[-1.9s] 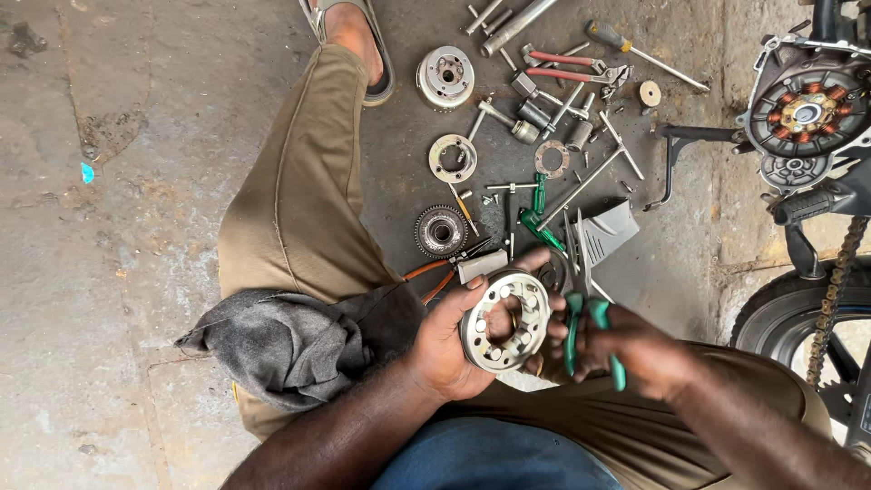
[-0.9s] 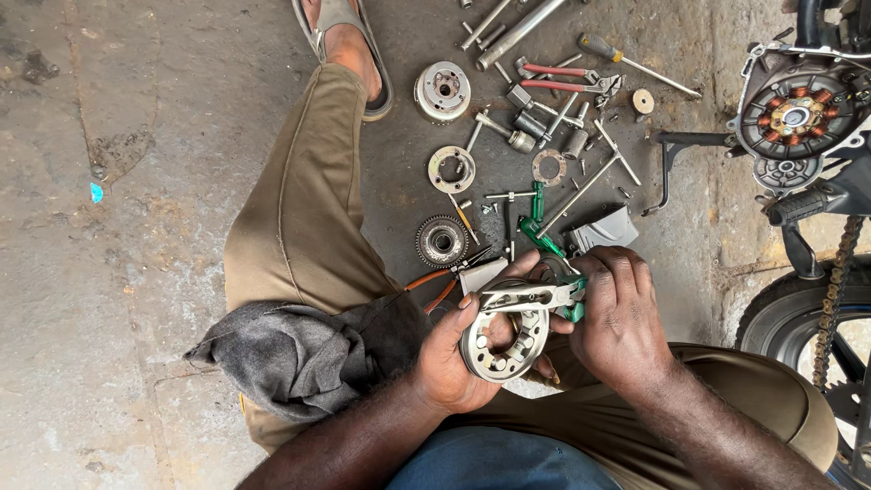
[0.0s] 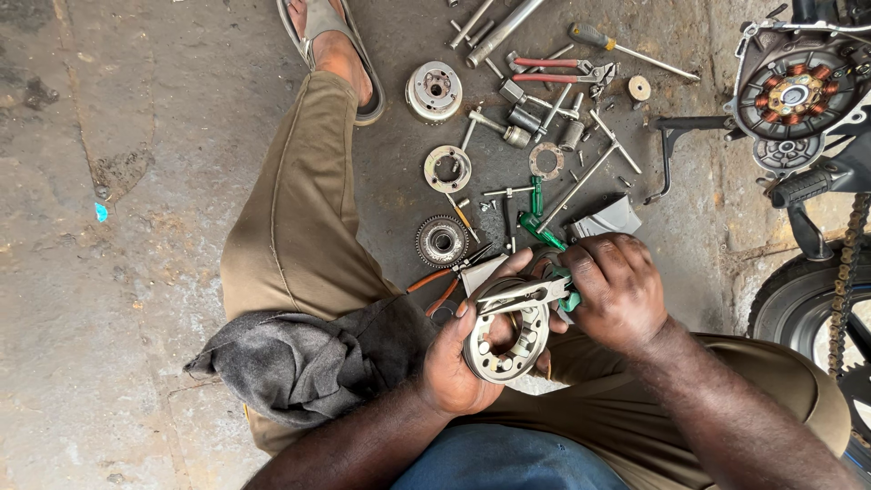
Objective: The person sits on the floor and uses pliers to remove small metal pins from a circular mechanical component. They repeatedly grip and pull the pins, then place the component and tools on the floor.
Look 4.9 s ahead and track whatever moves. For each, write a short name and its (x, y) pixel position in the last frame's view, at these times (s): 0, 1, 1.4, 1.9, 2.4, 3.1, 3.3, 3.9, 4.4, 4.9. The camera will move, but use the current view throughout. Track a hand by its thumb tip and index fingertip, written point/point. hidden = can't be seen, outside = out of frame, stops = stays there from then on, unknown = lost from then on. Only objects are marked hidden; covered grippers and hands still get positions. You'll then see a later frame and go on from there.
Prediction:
silver starter clutch ring with rollers: (506, 331) (522, 370) (525, 373) (513, 349) (519, 378) (509, 341) (514, 349) (517, 378) (502, 345) (494, 326)
green-handled long-nose pliers: (557, 289) (586, 312) (583, 320) (576, 308) (583, 330) (568, 306) (573, 311) (568, 329) (581, 277) (595, 291)
left hand: (457, 302)/(527, 256) (500, 306)/(568, 340) (509, 304)/(570, 343) (483, 293)/(556, 296) (514, 315)/(568, 356) (473, 292)/(541, 289) (481, 298)/(549, 294) (510, 310)/(570, 355) (479, 293)/(548, 318) (456, 291)/(523, 265)
right hand: (575, 280)/(568, 252) (599, 277)/(578, 262) (574, 270)/(568, 263) (609, 298)/(588, 272) (578, 274)/(578, 273) (597, 329)/(586, 284) (602, 324)/(586, 281) (568, 269)/(564, 272) (584, 248)/(586, 238) (580, 336)/(569, 303)

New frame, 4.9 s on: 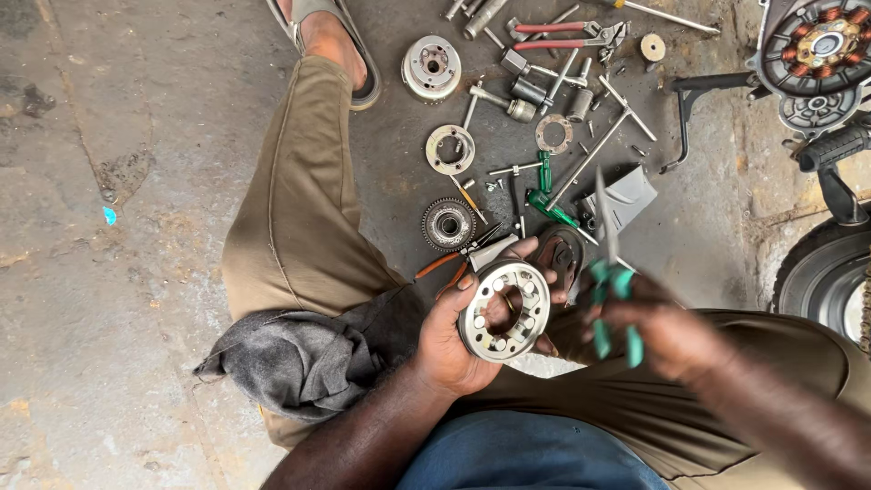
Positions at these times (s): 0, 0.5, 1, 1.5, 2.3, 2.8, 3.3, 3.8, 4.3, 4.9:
silver starter clutch ring with rollers: (505, 310) (504, 306) (513, 323) (518, 317) (521, 323) (524, 344) (533, 390) (524, 338) (518, 336) (529, 390)
green-handled long-nose pliers: (610, 267) (593, 281) (568, 285) (564, 281) (564, 278) (584, 295) (602, 346) (581, 293) (578, 290) (595, 345)
left hand: (463, 277)/(532, 245) (458, 276)/(522, 243) (465, 280)/(533, 251) (460, 291)/(524, 247) (470, 288)/(530, 257) (480, 293)/(552, 288) (535, 319)/(584, 373) (492, 278)/(559, 294) (477, 283)/(547, 283) (541, 321)/(582, 373)
right hand: (596, 314)/(583, 281) (604, 345)/(597, 275) (610, 309)/(590, 252) (592, 306)/(593, 238) (592, 274)/(604, 237) (619, 271)/(619, 237) (619, 279)/(600, 262) (619, 264)/(607, 232) (612, 286)/(610, 240) (597, 274)/(579, 258)

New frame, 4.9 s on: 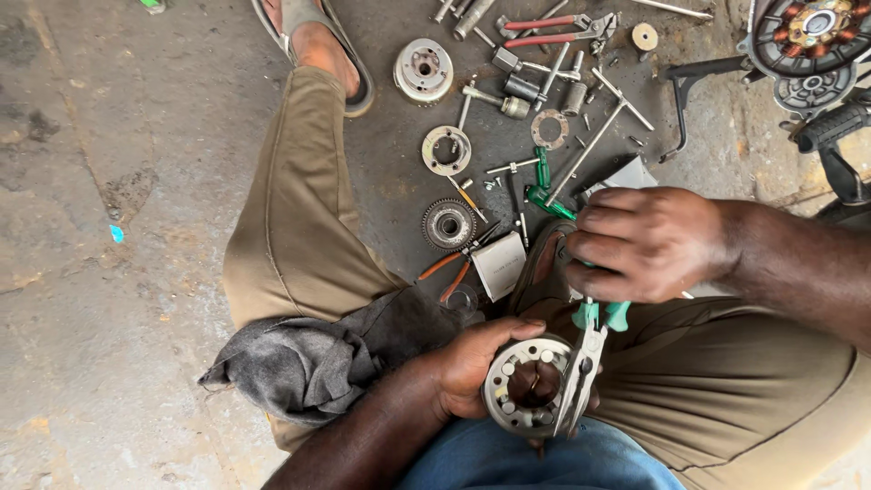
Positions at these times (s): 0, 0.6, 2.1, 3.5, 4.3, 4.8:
silver starter clutch ring with rollers: (531, 385) (521, 329) (515, 326) (522, 347) (499, 310) (518, 338)
green-handled long-nose pliers: (593, 338) (576, 285) (569, 266) (576, 292) (544, 268) (571, 279)
left hand: (540, 316)/(583, 366) (484, 277)/(548, 289) (481, 271)/(554, 290) (501, 286)/(563, 313) (458, 270)/(510, 252) (490, 280)/(556, 303)
right hand: (593, 266)/(574, 251) (606, 278)/(596, 237) (597, 219)/(576, 201) (580, 247)/(567, 222) (567, 281)/(563, 237) (585, 235)/(566, 209)

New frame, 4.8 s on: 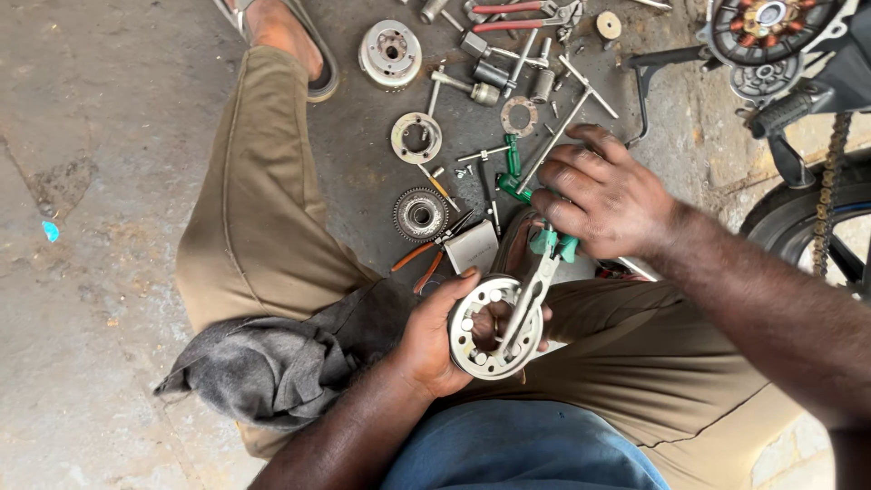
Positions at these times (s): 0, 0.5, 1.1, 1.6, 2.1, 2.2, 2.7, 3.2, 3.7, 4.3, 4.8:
silver starter clutch ring with rollers: (495, 327) (487, 313) (493, 311) (502, 347) (503, 358) (502, 359) (506, 365) (500, 337) (499, 303) (498, 318) (498, 321)
green-handled long-nose pliers: (547, 265) (543, 262) (539, 275) (556, 289) (552, 300) (553, 302) (556, 306) (562, 278) (546, 261) stops
left hand: (467, 269)/(533, 290) (451, 265)/(518, 265) (456, 273)/(509, 254) (492, 284)/(547, 310) (499, 291)/(547, 328) (501, 289)/(551, 326) (506, 295)/(539, 330) (482, 266)/(548, 302) (456, 259)/(514, 253) (456, 261)/(532, 272) (462, 256)/(534, 275)
right hand: (560, 221)/(541, 195) (565, 244)/(553, 211) (555, 291)/(559, 245) (571, 230)/(536, 216) (562, 239)/(501, 239) (561, 244)/(501, 237) (554, 241)/(520, 234) (554, 217)/(558, 204) (559, 255)/(563, 224) (573, 204)/(540, 179) (573, 208)/(533, 181)

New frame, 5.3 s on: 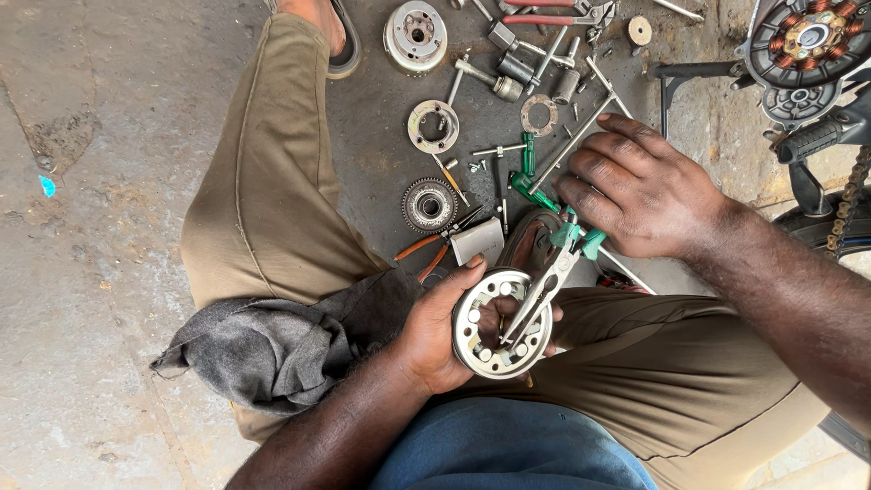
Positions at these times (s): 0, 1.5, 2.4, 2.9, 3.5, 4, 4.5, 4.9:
silver starter clutch ring with rollers: (502, 324) (491, 304) (497, 321) (491, 301) (507, 339) (513, 369) (514, 364) (509, 350)
green-handled long-nose pliers: (566, 259) (550, 265) (565, 270) (543, 274) (569, 276) (558, 315) (557, 306) (560, 299)
left hand: (475, 259)/(540, 284) (458, 257)/(522, 256) (475, 260)/(534, 285) (459, 258)/(518, 246) (494, 279)/(550, 308) (518, 297)/(573, 339) (517, 302)/(564, 337) (501, 292)/(552, 326)
right hand: (588, 207)/(565, 181) (574, 275)/(574, 226) (584, 233)/(575, 212) (556, 299)/(563, 252) (581, 209)/(544, 194) (548, 244)/(493, 246) (522, 249)/(496, 242) (532, 217)/(511, 215)

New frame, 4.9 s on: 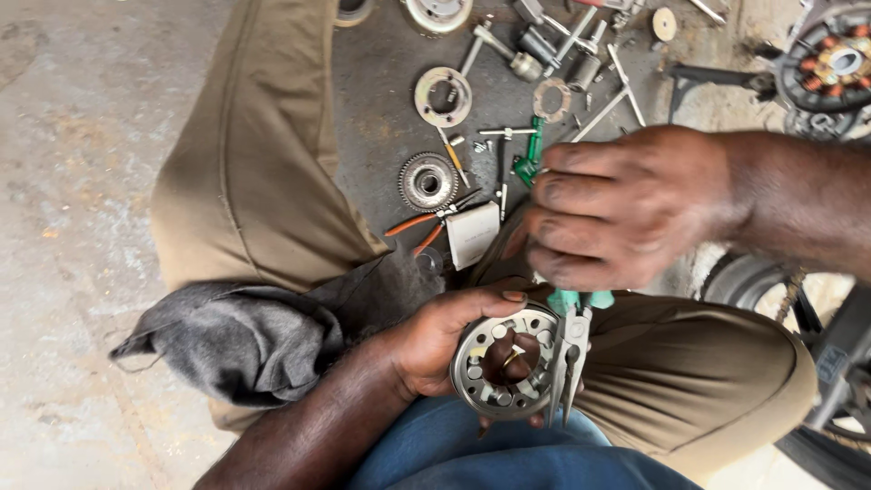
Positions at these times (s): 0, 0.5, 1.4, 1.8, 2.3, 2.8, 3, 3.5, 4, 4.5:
silver starter clutch ring with rollers: (509, 361) (503, 320) (494, 288) (477, 267) (479, 266) (483, 274) (490, 286) (483, 287) (491, 293) (493, 311)
green-handled long-nose pliers: (577, 321) (583, 277) (542, 254) (538, 257) (533, 262) (530, 253) (535, 256) (535, 260) stops
left hand: (508, 299)/(555, 339) (488, 251)/(549, 287) (459, 250)/(510, 230) (448, 237)/(481, 211) (450, 236)/(488, 222) (446, 243)/(491, 243) (450, 251)/(500, 224) (442, 255)/(502, 222) (438, 268)/(501, 223) (438, 288)/(502, 239)
right hand: (556, 227)/(536, 224) (605, 237)/(591, 203) (547, 282)/(565, 235) (523, 298)/(517, 282) (524, 292)/(540, 255) (536, 286)/(552, 236) (547, 291)/(561, 233) (547, 293)/(578, 234) (547, 288)/(580, 236) (549, 274)/(578, 238)

